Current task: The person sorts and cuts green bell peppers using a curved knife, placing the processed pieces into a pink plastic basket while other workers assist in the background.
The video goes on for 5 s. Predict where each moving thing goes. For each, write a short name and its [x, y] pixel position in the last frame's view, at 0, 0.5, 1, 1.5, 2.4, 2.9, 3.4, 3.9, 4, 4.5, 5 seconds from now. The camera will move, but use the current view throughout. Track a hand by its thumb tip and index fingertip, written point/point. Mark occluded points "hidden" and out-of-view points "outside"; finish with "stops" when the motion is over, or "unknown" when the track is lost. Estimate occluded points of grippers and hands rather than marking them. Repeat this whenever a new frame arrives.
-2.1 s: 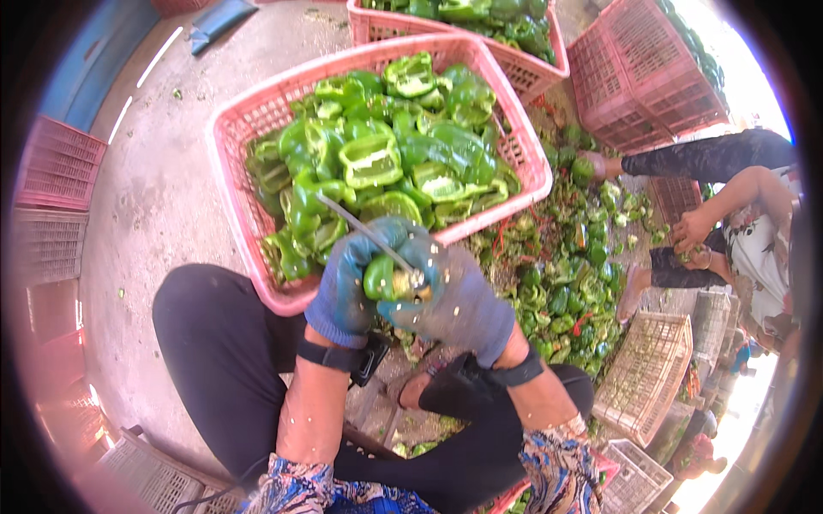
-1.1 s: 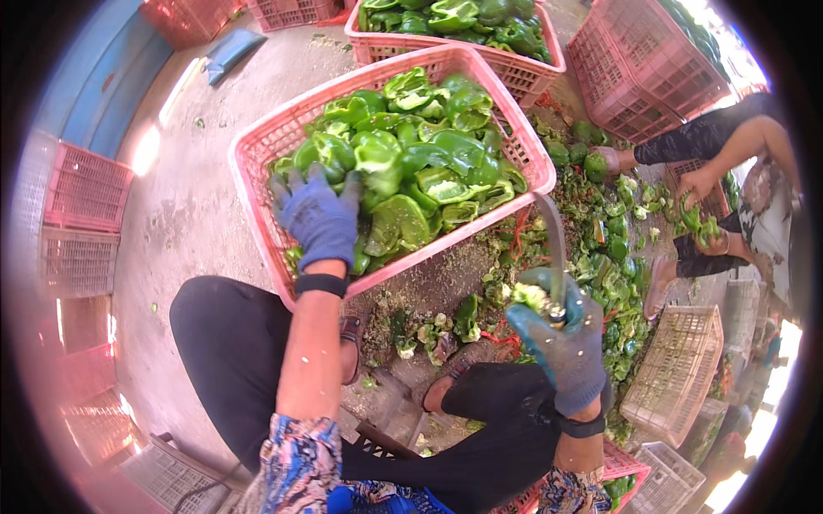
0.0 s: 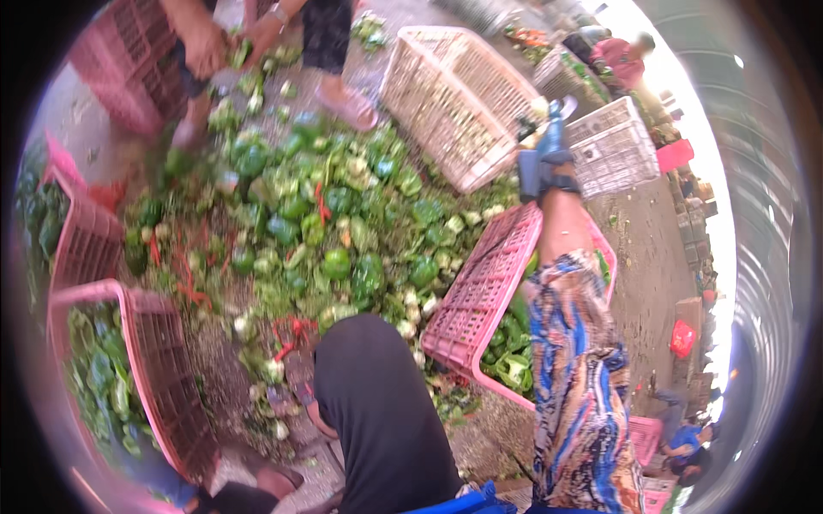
curved knife: [556, 118] [409, 276] [377, 268] [324, 281] [208, 344] [217, 356] [175, 358] [122, 398] [120, 412] [114, 412] [108, 411]
large green bell pepper: [368, 279] [368, 279] [350, 287] [302, 315] [185, 371] [196, 364] [155, 383] [119, 430] [119, 439] [135, 465] [134, 470]
left hand: [126, 429]/[108, 422] [266, 376]/[261, 370] [341, 305]/[323, 291] [311, 344]/[282, 306] [160, 372]/[168, 353] [171, 368]/[178, 349] [146, 393]/[145, 381] [124, 449]/[114, 434] [123, 459]/[114, 442] [138, 480]/[128, 470] [136, 491]/[124, 467]
right hand: [543, 103]/[529, 108] [390, 291]/[392, 290] [365, 296]/[361, 290] [315, 329]/[305, 293] [221, 363]/[198, 329] [242, 369]/[236, 360] [200, 371]/[196, 355] [145, 385]/[135, 375] [139, 393]/[131, 383] [134, 411]/[111, 403] [122, 414]/[122, 401]

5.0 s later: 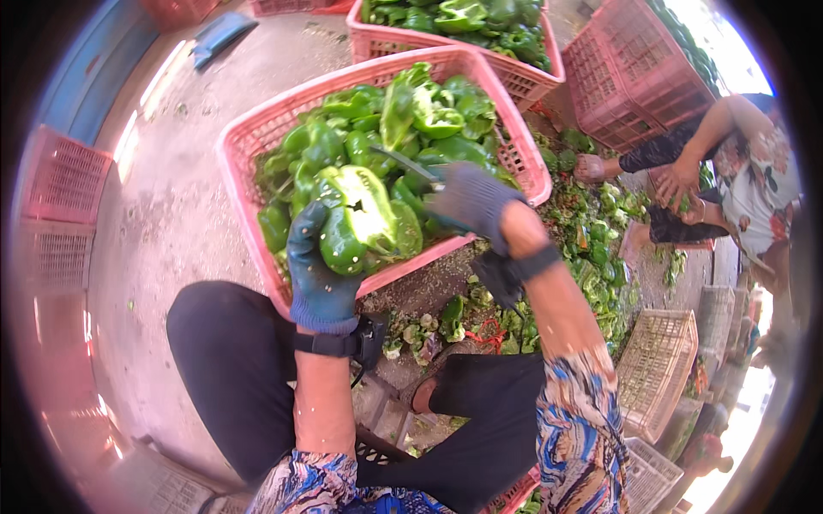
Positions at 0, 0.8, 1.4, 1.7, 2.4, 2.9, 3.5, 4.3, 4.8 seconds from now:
curved knife: [409, 164] [418, 212] [407, 226] [404, 232] [552, 199] hidden hidden [506, 416] [514, 404]
large green bell pepper: [358, 221] [401, 259] [396, 266] [405, 263] [287, 169] hidden hidden hidden hidden
pale pepper core: hidden [422, 261] [415, 268] [425, 269] [520, 236] [550, 333] [671, 401] hidden hidden
left hand: [302, 211]/[326, 185] [389, 221]/[408, 205] [376, 226]/[390, 218] [394, 224]/[403, 213] [306, 166]/[278, 153] [251, 143]/[241, 125] [485, 178]/[490, 136] [490, 374]/[488, 364] [491, 385]/[496, 370]
right hand: [427, 198]/[432, 192] [413, 287]/[418, 250] [413, 297]/[422, 272] [412, 285]/[427, 247] [506, 242]/[512, 234] [551, 355]/[573, 314] [660, 387]/[651, 384] [497, 416]/[493, 415] [499, 397]/[495, 399]

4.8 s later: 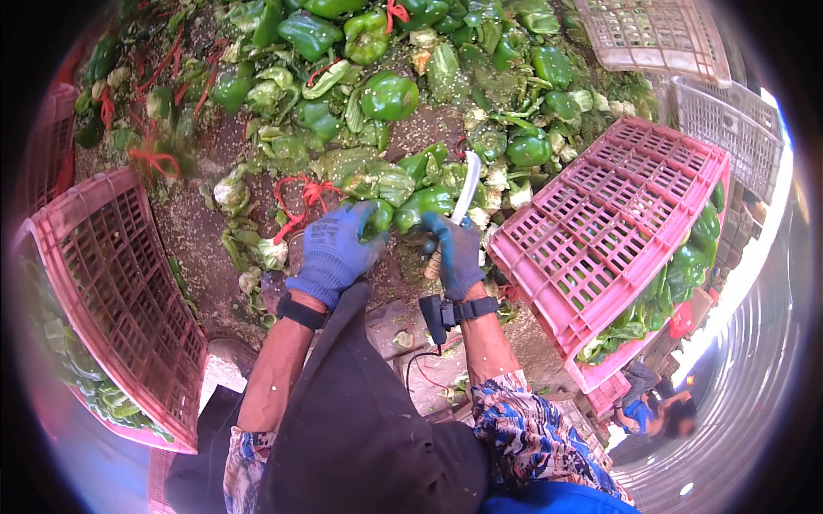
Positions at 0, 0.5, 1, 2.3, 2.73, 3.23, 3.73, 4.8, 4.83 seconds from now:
curved knife: [464, 195] [356, 245] [342, 168] [149, 336] [136, 304] [146, 196] [368, 267] [429, 163] [428, 164]
split, flattened green pepper: [426, 209] [371, 191] [272, 234] [123, 332] [120, 336] [123, 461] hidden hidden hidden
small round green bell pepper: [374, 218] hidden hidden hidden hidden hidden [355, 243] [367, 213] [366, 214]
left hand: [385, 237]/[372, 206] [316, 186]/[341, 165] [210, 248]/[239, 209] [132, 352]/[128, 343] [127, 370]/[112, 343] [140, 479]/[126, 468] [102, 399]/[101, 396] [356, 222]/[341, 186] [359, 220]/[344, 186]
right hand: [429, 217]/[430, 219] [352, 257]/[348, 220] [318, 236]/[326, 223] [182, 374]/[152, 326] [174, 342]/[166, 313] [182, 259]/[187, 243] [359, 304]/[364, 288] [403, 178]/[401, 187] [400, 177]/[398, 187]

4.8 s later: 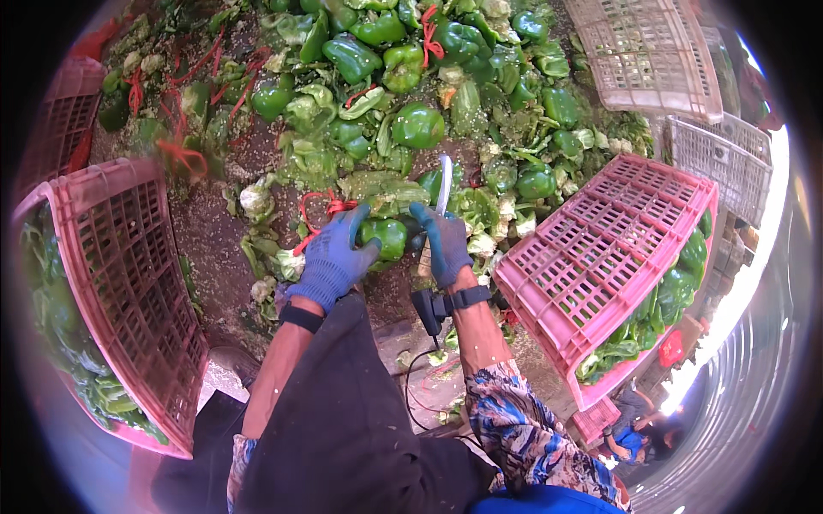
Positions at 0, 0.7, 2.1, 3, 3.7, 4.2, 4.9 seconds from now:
curved knife: [442, 195] [348, 271] [398, 176] [255, 192] [427, 272] [490, 202] [525, 221]
glossy green pepper piece: hidden [322, 212] [335, 240] [212, 253] hidden hidden hidden
green pepper half: [475, 209] [475, 209] [475, 209] [475, 209] [475, 209] [463, 212] [453, 238]
left hand: [375, 244]/[362, 210] [314, 224]/[328, 194] [295, 241]/[297, 215] [187, 303]/[170, 278] [123, 416]/[116, 417] [345, 263]/[340, 240] [407, 221]/[424, 230]
right hand: [415, 206]/[412, 215] [351, 278]/[352, 242] [358, 237]/[361, 225] [275, 242]/[274, 227] [417, 297]/[428, 283] [471, 220]/[493, 203] [477, 244]/[486, 221]

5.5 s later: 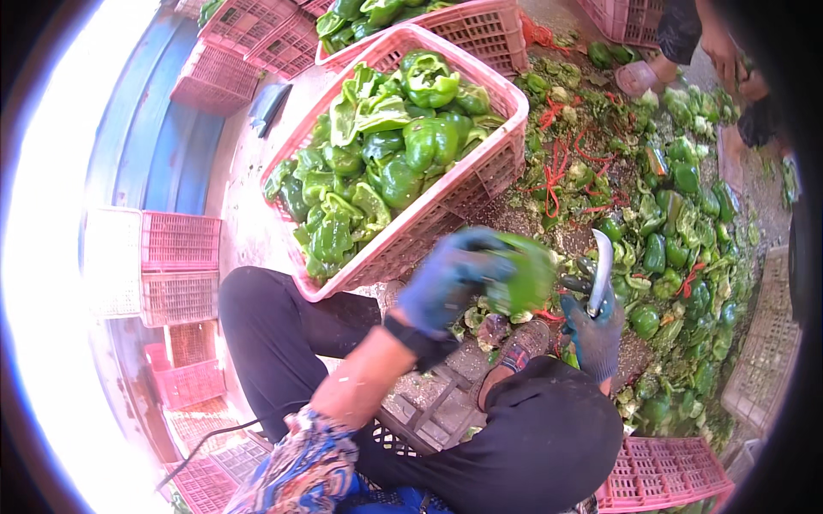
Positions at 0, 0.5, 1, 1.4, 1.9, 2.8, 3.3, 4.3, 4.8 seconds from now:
curved knife: [601, 272] [599, 374] [588, 392] [597, 377] [634, 332] [624, 352] [627, 353] [567, 224] [615, 279]
small round green bell pepper: [581, 357] [581, 357] [581, 357] [582, 361] [588, 309] [634, 307] [646, 325] [546, 205] [603, 246]
left hand: [506, 265]/[510, 249] [289, 212]/[289, 206] [520, 316]/[531, 301] [564, 365]/[584, 350] [581, 333]/[585, 305] [622, 345]/[630, 279] [634, 362]/[640, 297] [561, 248]/[537, 183] [594, 290]/[596, 234]
right hand: [570, 306]/[578, 286] [572, 390]/[574, 386] [567, 393]/[566, 394] [577, 374]/[573, 372] [603, 336]/[602, 323] [600, 362]/[617, 349] [598, 369]/[605, 360] [556, 270]/[575, 264] [590, 315]/[607, 305]

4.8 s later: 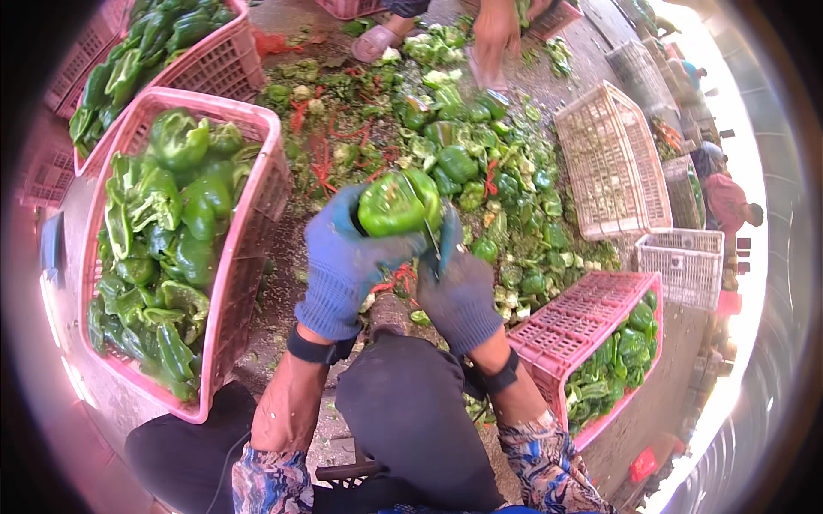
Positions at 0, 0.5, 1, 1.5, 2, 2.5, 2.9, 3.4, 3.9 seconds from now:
curved knife: [424, 221] [419, 266] [531, 458] [476, 233] [174, 242] [169, 235] [111, 284] [165, 267] [171, 247]
small round green bell pepper: [399, 204] [383, 222] [340, 236] [241, 282] [185, 335] [143, 368] [149, 346] hidden hidden
left hand: [413, 242]/[386, 197] [382, 248]/[367, 207] [336, 256]/[331, 216] [271, 317]/[207, 257] [169, 368]/[183, 308] [148, 406]/[127, 338] [176, 369]/[132, 329] [182, 339]/[173, 294] [232, 303]/[209, 262]
right hand: [422, 262]/[431, 245] [422, 280]/[436, 229] [523, 475]/[526, 461] [421, 367]/[429, 206] [188, 322]/[183, 293] [168, 287]/[171, 275] [133, 352]/[150, 343] [189, 338]/[189, 297] [209, 320]/[212, 287]

